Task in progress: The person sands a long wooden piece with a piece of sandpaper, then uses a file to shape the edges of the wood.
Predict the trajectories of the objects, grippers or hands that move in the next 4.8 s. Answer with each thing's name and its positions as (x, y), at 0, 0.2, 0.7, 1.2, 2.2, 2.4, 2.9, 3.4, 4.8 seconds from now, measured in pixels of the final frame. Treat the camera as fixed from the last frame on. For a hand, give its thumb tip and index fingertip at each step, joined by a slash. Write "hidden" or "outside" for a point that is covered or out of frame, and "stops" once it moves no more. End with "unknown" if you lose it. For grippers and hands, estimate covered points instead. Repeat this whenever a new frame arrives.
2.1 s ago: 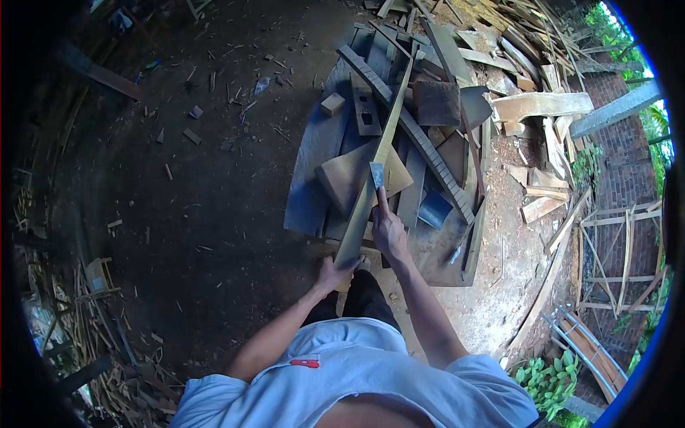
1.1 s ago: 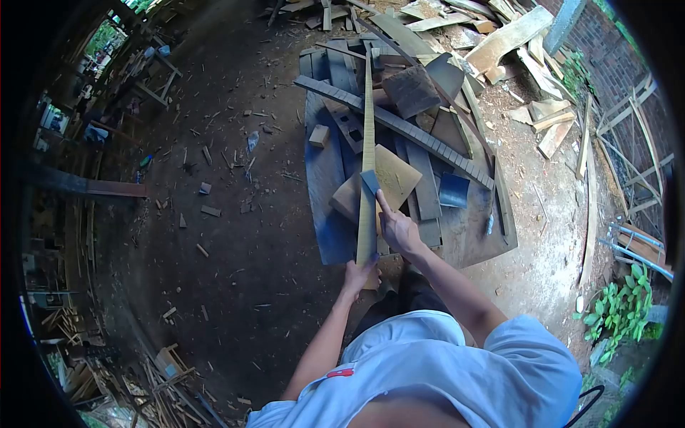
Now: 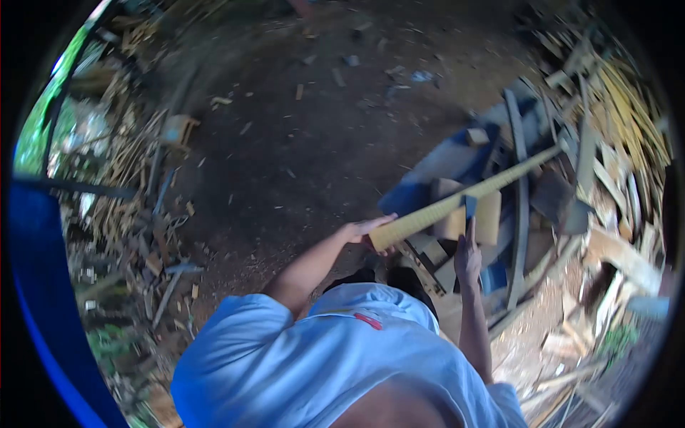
long tapered yellow wooden piece: (462, 199) (467, 197) (477, 206) (480, 202) stops
flat metal file with wooden handle: (471, 221) (463, 220) (439, 249) (425, 255) (463, 227) (455, 231) (455, 229) (444, 233) (489, 209)
left hand: (393, 215)/(397, 237) (399, 221)/(399, 239) (410, 240)/(421, 262) (414, 236)/(426, 249) (406, 231)/(418, 246) (410, 233)/(421, 249) (410, 232)/(420, 249) (409, 226)/(421, 240) (420, 244)/(416, 252)
right hand: (461, 237)/(475, 218) (455, 239)/(468, 219) (423, 269)/(447, 250) (411, 269)/(434, 255) (444, 240)/(469, 229) (439, 244)/(462, 234) (436, 242)/(462, 231) (427, 246)/(452, 235) (472, 220)/(496, 210)

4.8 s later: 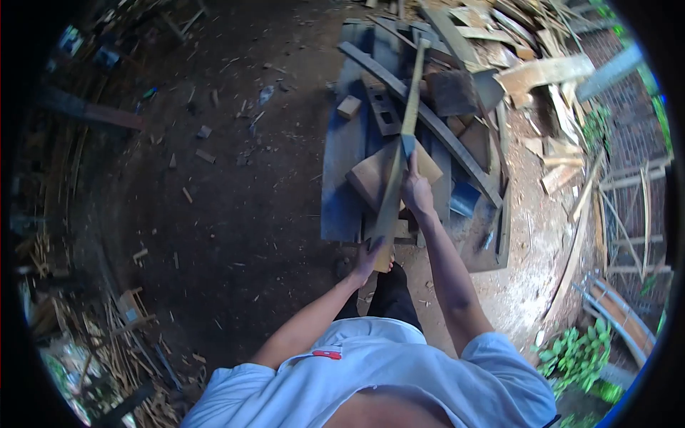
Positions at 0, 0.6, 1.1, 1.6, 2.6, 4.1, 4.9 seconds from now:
flat metal file with wooden handle: (411, 156) (410, 175) (410, 174) (410, 163) (417, 105) (387, 248) (389, 234)
left hand: (383, 239)/(386, 246) (388, 235)/(385, 235) (391, 234)/(391, 234) (389, 233)/(389, 240) (388, 233)/(389, 242) (362, 229)/(386, 233) (364, 226)/(382, 228)
right hand: (406, 178)/(417, 151) (402, 192)/(411, 174) (409, 194)/(413, 168) (406, 182)/(418, 157) (415, 119)/(423, 98) (387, 272)/(396, 244) (385, 251)/(397, 225)

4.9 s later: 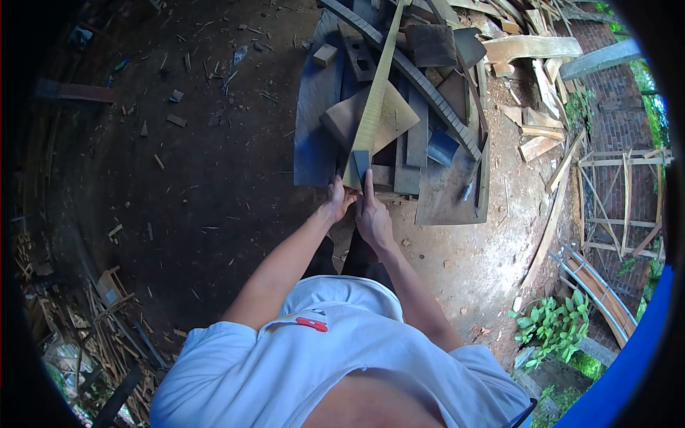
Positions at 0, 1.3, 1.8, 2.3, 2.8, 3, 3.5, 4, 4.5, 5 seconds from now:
flat metal file with wooden handle: (365, 177) (387, 115) (439, 126) (471, 161) stops
left hand: (339, 171)/(358, 174) (344, 178)/(363, 186) (337, 180)/(359, 186) (331, 171)/(344, 176) (356, 134)/(320, 154) (348, 134)/(320, 147) (343, 145)/(359, 164) (335, 157)/(344, 166) (344, 154)/(358, 167) (327, 156)/(349, 168)
right hand: (361, 193)/(374, 165) (377, 139)/(392, 115) (414, 140)/(430, 128) (446, 165)/(461, 152) (355, 168)/(347, 176) (367, 173)/(359, 180) (365, 155)/(336, 168) (434, 169)/(441, 151) (444, 168)/(442, 156) (449, 152)/(446, 146)

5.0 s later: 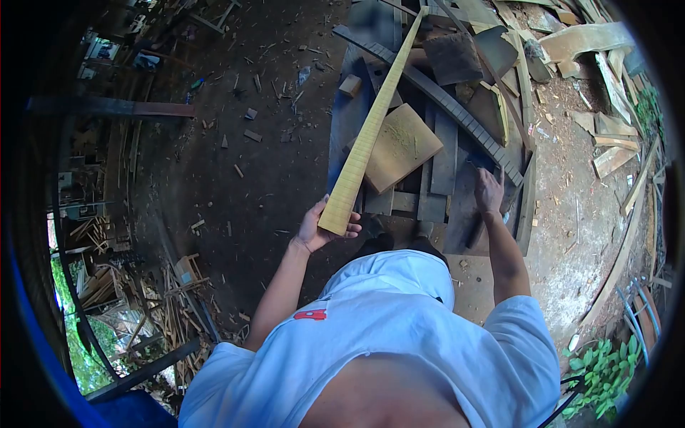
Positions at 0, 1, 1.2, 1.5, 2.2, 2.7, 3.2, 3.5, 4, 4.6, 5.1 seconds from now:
long tapered yellow wooden piece: (374, 122) (358, 130) (352, 139) (347, 142) (300, 186) (258, 156) (252, 159) (258, 164) (260, 175) (268, 174) (287, 179)
dark blue sandpaper sheet: (481, 167) (332, 174) (363, 126) (361, 107) (340, 124) (313, 110) (285, 132) (364, 89) (275, 154) (317, 127) (279, 165)
left hand: (325, 194)/(352, 202) (307, 199)/(331, 199) (308, 199)/(333, 202) (299, 206)/(326, 210) (207, 255)/(239, 257) (154, 226)/(171, 197) (155, 227)/(160, 221) (164, 233)/(164, 215) (175, 238)/(177, 215) (178, 246)/(186, 246) (201, 249)/(224, 239)
right hand: (481, 177)/(479, 170) (347, 194)/(329, 178) (361, 142)/(352, 131) (361, 120)/(351, 109) (344, 142)/(336, 130) (317, 129)/(308, 113) (294, 150)/(280, 138) (365, 98)/(360, 91) (288, 166)/(274, 160) (329, 138)/(317, 129) (296, 182)/(279, 170)

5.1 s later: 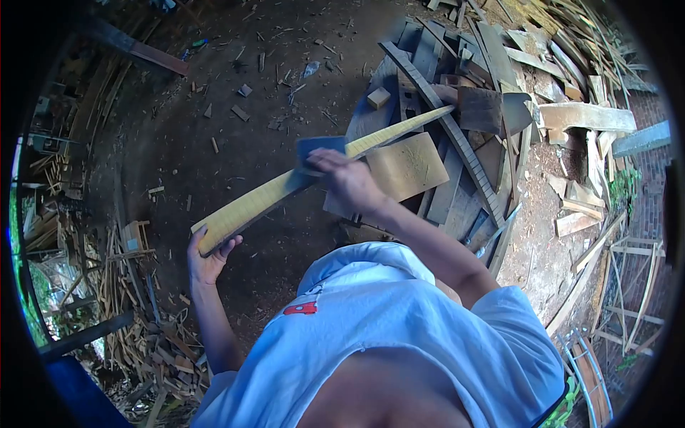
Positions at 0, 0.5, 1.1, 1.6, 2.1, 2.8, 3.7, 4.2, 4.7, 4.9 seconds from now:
long tapered yellow wooden piece: (310, 171) (311, 166) (307, 168) (311, 166) (307, 158) (296, 163) (302, 155) (314, 153) stops
dark blue sandpaper sheet: (321, 155) (322, 152) (308, 156) (333, 151) (401, 127) (245, 182) (356, 131) (384, 125) (409, 119) (342, 138)
left hand: (192, 224)/(219, 218) (221, 228)/(216, 204) (221, 228)/(215, 205) (222, 226)/(218, 205) (188, 201)/(202, 185) (189, 207)/(202, 187) (182, 195)/(195, 179) (178, 204)/(187, 188) (175, 209)/(182, 195) (176, 208)/(183, 195)
right hand: (330, 177)/(316, 159) (327, 177)/(312, 154) (318, 177)/(302, 155) (338, 172)/(325, 152) (395, 134)/(397, 126) (260, 207)/(238, 192) (356, 148)/(344, 135) (381, 138)/(374, 126) (404, 127)/(399, 116) (346, 159)/(334, 143)

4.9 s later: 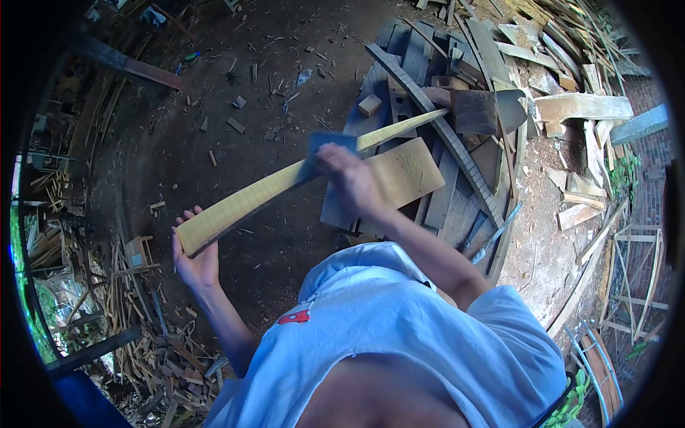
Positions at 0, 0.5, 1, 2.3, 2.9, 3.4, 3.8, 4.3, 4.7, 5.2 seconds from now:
long tapered yellow wooden piece: (306, 169) (307, 170) (307, 170) (300, 171) (275, 184) (294, 179) (300, 175) (305, 177) (308, 176) (319, 167)
dark blue sandpaper sheet: (331, 152) (326, 155) (325, 157) (398, 132) (319, 153) (253, 194) (269, 193) (312, 173) (384, 135) (402, 123)
left hand: (173, 231)/(179, 217) (173, 232)/(179, 219) (173, 229)/(178, 218) (174, 227)/(181, 218) (179, 228)/(184, 217) (175, 234)/(191, 218) (175, 231)/(186, 221) (182, 230)/(190, 217) (195, 233)/(197, 219) (196, 235)/(188, 222)
right hand: (336, 173)/(324, 158) (333, 177)/(318, 159) (334, 178)/(319, 161) (395, 147)/(389, 133) (328, 177)/(312, 161) (267, 216)/(252, 205) (274, 213)/(261, 201) (317, 192)/(303, 176) (379, 151)/(371, 136) (399, 135)/(398, 124)

